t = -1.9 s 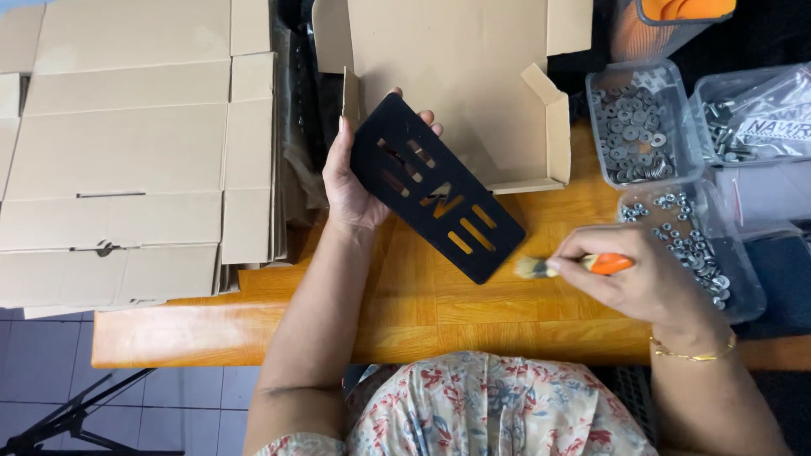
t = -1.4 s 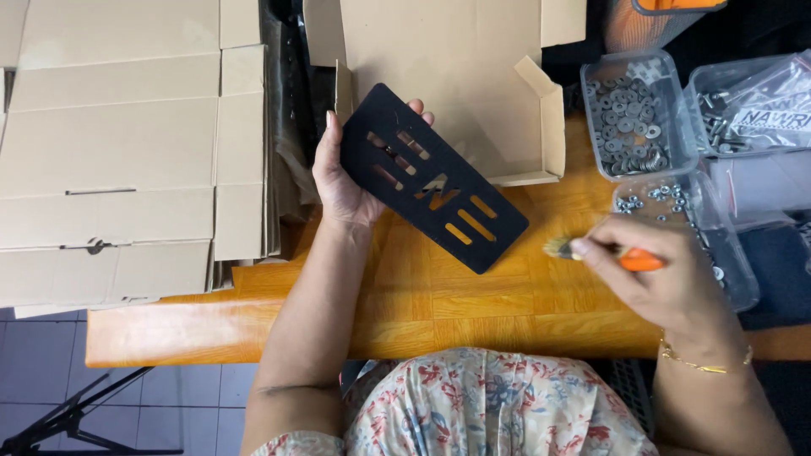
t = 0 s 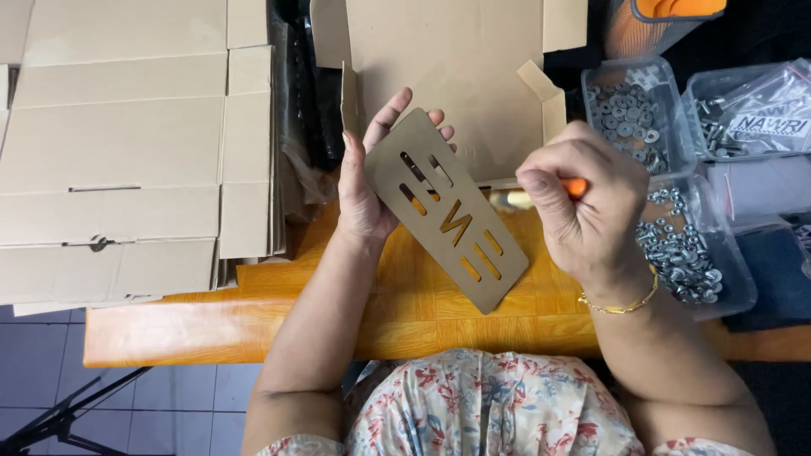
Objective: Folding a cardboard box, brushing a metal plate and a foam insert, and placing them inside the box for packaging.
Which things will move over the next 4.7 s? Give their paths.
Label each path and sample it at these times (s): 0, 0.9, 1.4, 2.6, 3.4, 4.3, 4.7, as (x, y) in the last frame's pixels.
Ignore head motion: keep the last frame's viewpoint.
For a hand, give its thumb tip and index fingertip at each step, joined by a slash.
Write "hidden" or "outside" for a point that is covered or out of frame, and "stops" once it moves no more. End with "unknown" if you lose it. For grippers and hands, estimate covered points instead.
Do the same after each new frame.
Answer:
black slotted metal plate with N cutout: (449, 213) (450, 207) (441, 199) (436, 200) (463, 208) (456, 203) (482, 218)
paintbrush with orange-tipped handle: (539, 195) (545, 210) (585, 263) (562, 279) (569, 233) (534, 244) (592, 216)
left hand: (347, 136)/(409, 94) (351, 125)/(399, 97) (351, 124)/(391, 101) (348, 129)/(388, 113) (364, 133)/(403, 118) (334, 121)/(371, 136) (419, 185)/(407, 173)
right hand: (527, 174)/(526, 177) (545, 237)/(533, 224) (565, 267)/(569, 274) (554, 275)/(549, 280) (574, 244)/(564, 237) (501, 261)/(509, 250) (549, 226)/(558, 218)

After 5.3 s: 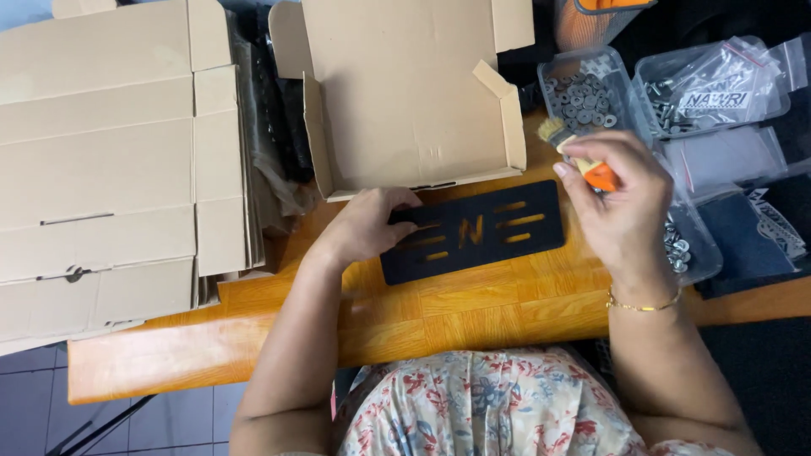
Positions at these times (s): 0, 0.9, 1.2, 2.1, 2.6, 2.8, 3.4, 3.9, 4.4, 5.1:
paintbrush with orange-tipped handle: (579, 156) (492, 230) (565, 184) (496, 230) (513, 227) (497, 210) (543, 193) (576, 207) (573, 208) (523, 262)
left hand: (413, 227)/(420, 207) (452, 266)/(432, 206) (455, 265)/(425, 211) (459, 266)/(434, 186) (457, 265)/(434, 196) (456, 269)/(431, 200) (456, 269)/(431, 204) stops
right hand: (554, 166)/(561, 154) (500, 224)/(499, 205) (568, 166)/(569, 164) (502, 212)/(500, 213) (512, 216)/(516, 212) (506, 202)/(511, 198) (537, 186)/(545, 184) (567, 197)/(573, 197) (562, 202)/(568, 200) (524, 247)/(526, 247)

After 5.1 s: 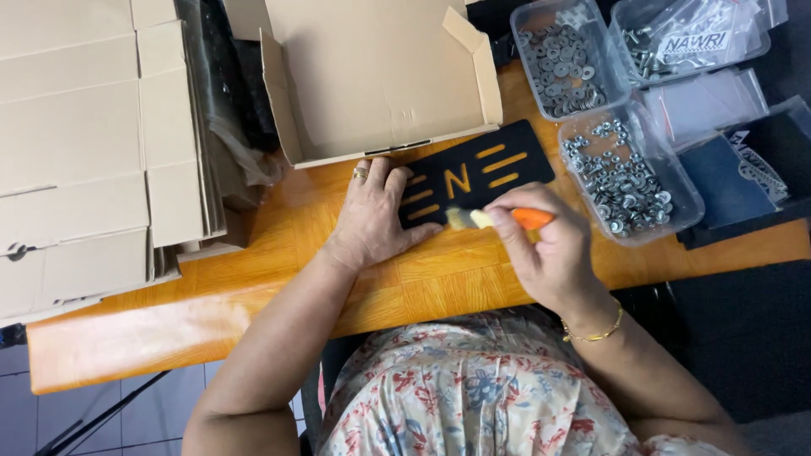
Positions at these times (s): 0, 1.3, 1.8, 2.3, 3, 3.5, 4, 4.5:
paintbrush with orange-tipped handle: (498, 219) (550, 158) (555, 147) (563, 138) (512, 176) (549, 151) (542, 142) (530, 143)
right hand: (498, 204)/(500, 203) (534, 148)/(541, 148) (542, 134)/(549, 134) (559, 121)/(568, 124) (504, 169)/(509, 167) (535, 141)/(541, 139) (529, 132)/(538, 133) (520, 129)/(528, 130)

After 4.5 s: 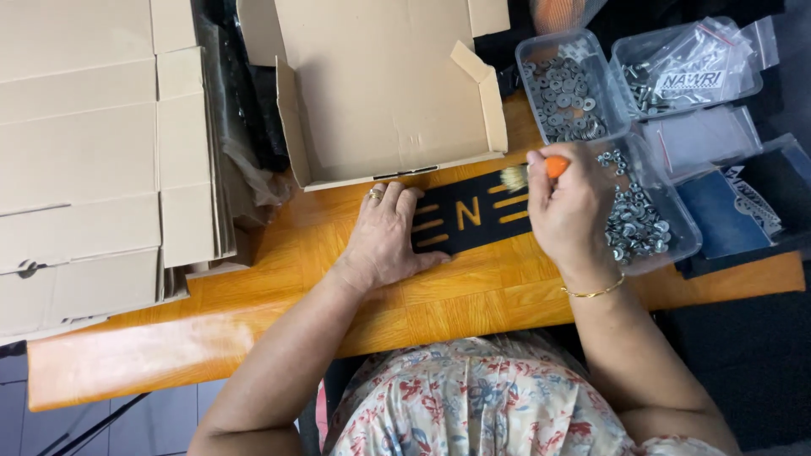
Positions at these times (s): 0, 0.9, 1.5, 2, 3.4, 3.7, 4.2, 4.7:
paintbrush with orange-tipped handle: (535, 171) (457, 223) (472, 207) (459, 230) (524, 180) (429, 237) (491, 203) (573, 192)
left hand: (439, 264)/(418, 197) (441, 263)/(418, 198) (441, 263)/(418, 199) (441, 262)/(418, 199) (440, 267)/(409, 170) (439, 261)/(409, 167) (444, 264)/(415, 185) (445, 262)/(417, 188)
right hand: (525, 158)/(534, 159) (452, 217)/(458, 213) (466, 202)/(473, 200) (457, 226)/(460, 225) (518, 178)/(523, 177) (426, 229)/(426, 229) (483, 211)/(485, 208) (570, 191)/(575, 188)

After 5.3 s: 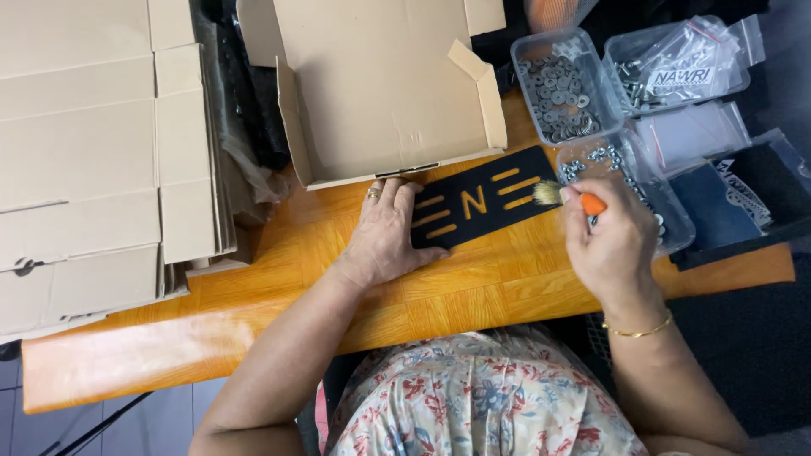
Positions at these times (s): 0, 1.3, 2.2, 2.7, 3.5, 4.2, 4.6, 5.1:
black slotted metal plate with N cutout: (474, 203) (428, 192) (319, 104) (364, 117) (412, 127) (410, 144) (413, 158) (414, 162)
paintbrush with orange-tipped handle: (569, 198) (567, 237) (522, 218) stops
open cardboard mailer box: (381, 71) (381, 71) (381, 71) (381, 71) (394, 86) (391, 90) (398, 102) (399, 102)
left hand: (442, 259)/(417, 189) (393, 256)/(353, 172) (316, 177)/(229, 106) (347, 189)/(302, 101) (386, 186)/(358, 112) (425, 209)/(401, 124) (416, 218)/(406, 138) (424, 209)/(393, 140)
right hand: (559, 194)/(565, 194) (573, 265)/(574, 251) (508, 157)/(510, 140) (480, 102)/(467, 95) (510, 126)/(509, 103) (507, 121)/(506, 104) (498, 121)/(509, 111) (437, 156)/(436, 130)

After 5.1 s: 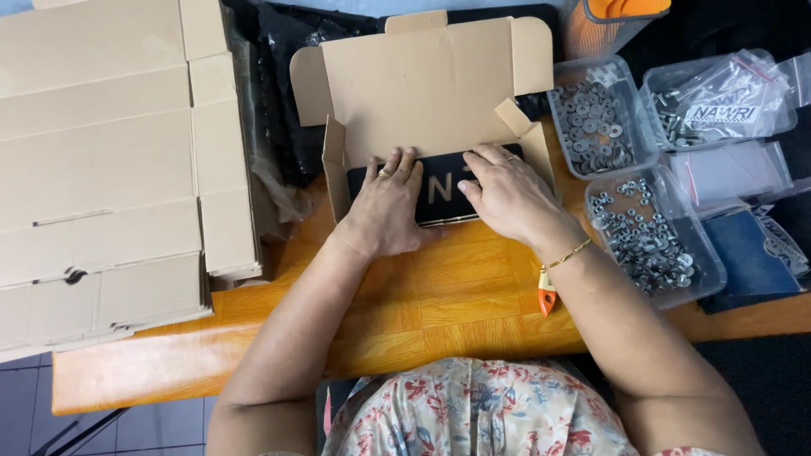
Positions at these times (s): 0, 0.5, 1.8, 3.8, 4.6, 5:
black slotted metal plate with N cutout: (440, 189) (439, 188) (427, 151) stops
open cardboard mailer box: (428, 127) (426, 128) (416, 93) stops
black foam insert: hidden hidden hidden hidden (517, 277) (484, 222)
left hand: (448, 237)/(420, 165) (455, 246)/(414, 169) (397, 211)/(400, 149) (468, 180)/(469, 165) (496, 267)/(478, 262) (420, 239)/(409, 251)
right hand: (463, 184)/(464, 156) (469, 184)/(482, 171) (526, 126)/(531, 105) unknown

